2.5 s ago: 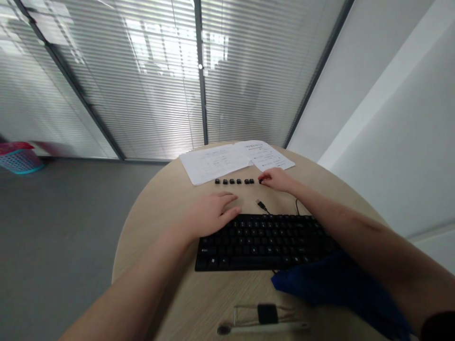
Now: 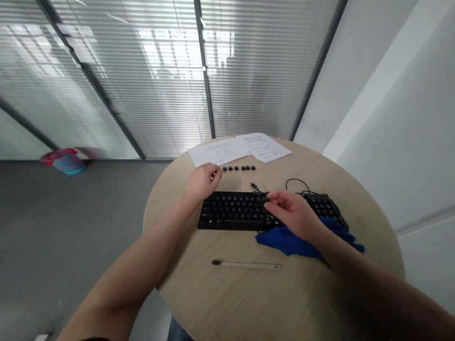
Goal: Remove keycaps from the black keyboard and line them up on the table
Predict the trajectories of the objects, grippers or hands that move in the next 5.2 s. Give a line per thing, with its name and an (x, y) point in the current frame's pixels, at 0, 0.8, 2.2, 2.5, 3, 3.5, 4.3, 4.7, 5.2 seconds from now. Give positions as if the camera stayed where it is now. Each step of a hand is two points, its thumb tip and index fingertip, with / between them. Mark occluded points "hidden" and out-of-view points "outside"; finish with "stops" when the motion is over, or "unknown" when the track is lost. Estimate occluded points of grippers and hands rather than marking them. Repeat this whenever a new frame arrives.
wire keycap puller with black handle: (274, 201) (269, 192) (268, 184) (266, 184) (266, 188) (269, 185) (265, 186) stops
left hand: (223, 172)/(222, 177) (254, 206)/(249, 209) (241, 195)/(240, 198) (241, 194)/(241, 197) (243, 195)/(244, 197) stops
right hand: (262, 208)/(265, 209) (268, 183)/(268, 189) (261, 188)/(261, 188) (259, 187)/(259, 187) (257, 193)/(257, 190) (261, 191)/(260, 190) (257, 192)/(257, 191) stops

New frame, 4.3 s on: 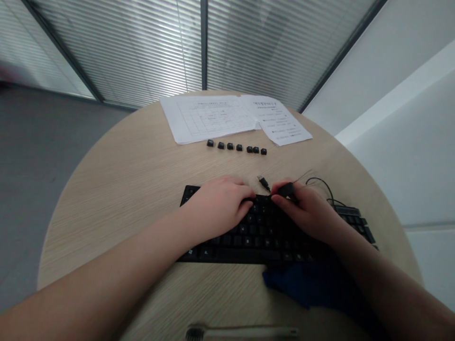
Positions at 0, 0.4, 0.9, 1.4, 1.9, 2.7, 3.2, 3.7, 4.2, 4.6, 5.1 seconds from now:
wire keycap puller with black handle: (286, 190) (284, 193) (283, 190) (276, 194) (284, 197) (312, 182) (314, 186) (317, 213) (313, 210) (320, 206) hidden
black keycap: hidden hidden hidden hidden hidden (279, 189) (277, 187) (270, 201) (266, 199) (259, 191) (268, 205)
left hand: (251, 202)/(253, 202) (250, 202)/(253, 201) (248, 202)/(253, 201) (248, 201)/(253, 202) (249, 203)/(253, 203) (251, 204)/(254, 203) (256, 198)/(259, 192) (273, 208)/(272, 205) (268, 205)/(263, 205) (262, 198)/(256, 198) (272, 216)/(275, 211)
right hand: (273, 199)/(271, 195) (271, 200)/(269, 196) (271, 198)/(268, 197) (268, 199)/(264, 201) (271, 201)/(269, 201) (292, 188)/(291, 188) (288, 189)/(287, 189) (290, 214)/(287, 215) (294, 208)/(284, 210) (302, 203)/(288, 207) (289, 215)/(270, 203)

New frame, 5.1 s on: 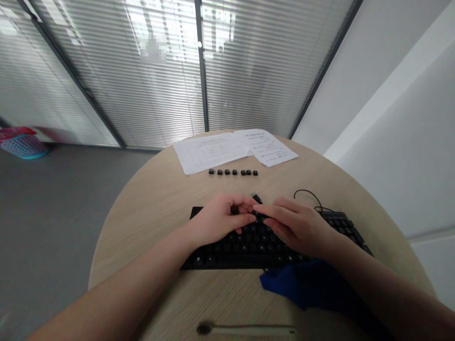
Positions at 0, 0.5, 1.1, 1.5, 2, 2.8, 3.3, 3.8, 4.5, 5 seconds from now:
wire keycap puller with black handle: hidden hidden hidden hidden (288, 199) (279, 204) (279, 205) (277, 203) (278, 203) (281, 203)
black keycap: (255, 213) (262, 212) (263, 170) stops
left hand: (257, 220)/(261, 217) (254, 218)/(261, 212) (237, 201)/(239, 194) (238, 203)/(241, 193) (242, 207)/(246, 210) (246, 213)/(248, 212) (247, 215)/(250, 214) stops
right hand: (271, 219)/(256, 211) (270, 211)/(263, 207) (264, 176)/(262, 173) (263, 176)/(261, 171) (288, 179)/(274, 195) (271, 194)/(279, 208) (270, 194)/(278, 208) (270, 191)/(275, 205) (271, 194)/(276, 207) (276, 191)/(280, 204)

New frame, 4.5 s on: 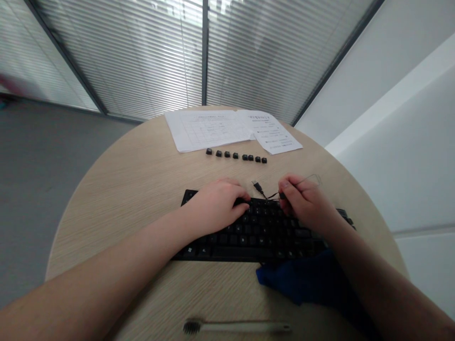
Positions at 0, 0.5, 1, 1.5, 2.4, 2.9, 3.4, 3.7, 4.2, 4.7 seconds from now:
wire keycap puller with black handle: (283, 195) (286, 195) (284, 194) (280, 196) (281, 191) (284, 196) (290, 200) (291, 195) (325, 181) (308, 183)
black keycap: hidden hidden hidden hidden hidden hidden hidden hidden (287, 193) (274, 187)
right hand: (276, 184)/(280, 199) (282, 182)/(284, 196) (278, 182)/(282, 196) (275, 187)/(279, 201) (272, 186)/(277, 199) (270, 202)/(268, 199) (277, 201)/(274, 202) (278, 194)/(276, 200) (300, 182)/(295, 191) (296, 180)/(291, 186)

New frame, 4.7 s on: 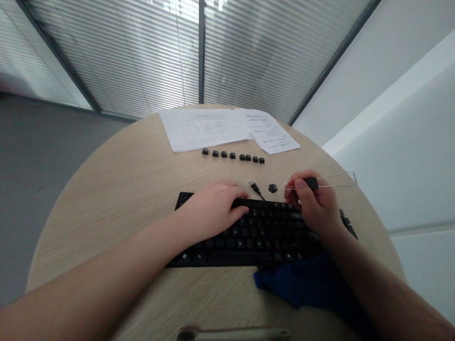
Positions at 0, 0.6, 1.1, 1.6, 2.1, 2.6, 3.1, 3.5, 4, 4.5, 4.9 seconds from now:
wire keycap puller with black handle: (307, 185) (321, 202) (301, 209) (301, 214) (306, 219) hidden hidden hidden hidden hidden (324, 200)
black keycap: (272, 189) (268, 196) (255, 192) (256, 198) (257, 198) (257, 198) (269, 198) (271, 159) (275, 160) (272, 162) (272, 162)
left hand: (247, 207)/(248, 201) (263, 210)/(264, 193) (256, 201)/(260, 192) (260, 203)/(263, 202) (260, 205)/(262, 203) (260, 207)/(267, 199) (260, 215)/(264, 204) (247, 214)/(241, 204) (245, 212)/(242, 202) (246, 209)/(242, 198) (230, 186)/(227, 189)
right hand: (294, 181)/(290, 188) (305, 203)/(297, 201) (293, 210)/(279, 207) (296, 217)/(278, 217) (303, 221)/(284, 224) (293, 207)/(274, 202) (274, 197)/(265, 191) (273, 162)/(268, 160) (272, 164)/(267, 153) (377, 219)/(353, 231) (332, 176)/(312, 197)

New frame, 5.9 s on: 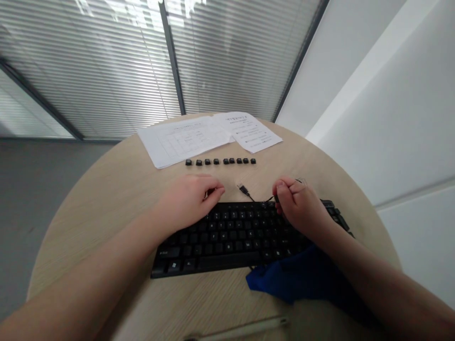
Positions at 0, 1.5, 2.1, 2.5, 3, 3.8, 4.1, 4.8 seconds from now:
wire keycap puller with black handle: (277, 197) (277, 190) (278, 190) (280, 189) (296, 185) (287, 214) (292, 219) hidden
black keycap: hidden hidden hidden hidden (268, 195) (250, 215) (250, 212) hidden
left hand: (222, 190)/(220, 197) (239, 221)/(243, 208) (239, 222)/(245, 208) (239, 223)/(245, 210) (241, 219)/(245, 207) (250, 219)/(249, 216) (245, 216)/(246, 213) (238, 208)/(239, 212)
right hand: (276, 185)/(276, 198) (266, 189)/(267, 193) (270, 195)/(266, 196) (272, 193)/(268, 195) (283, 186)/(279, 188) (274, 219)/(265, 220) (287, 219)/(273, 226) (316, 189)/(294, 180)

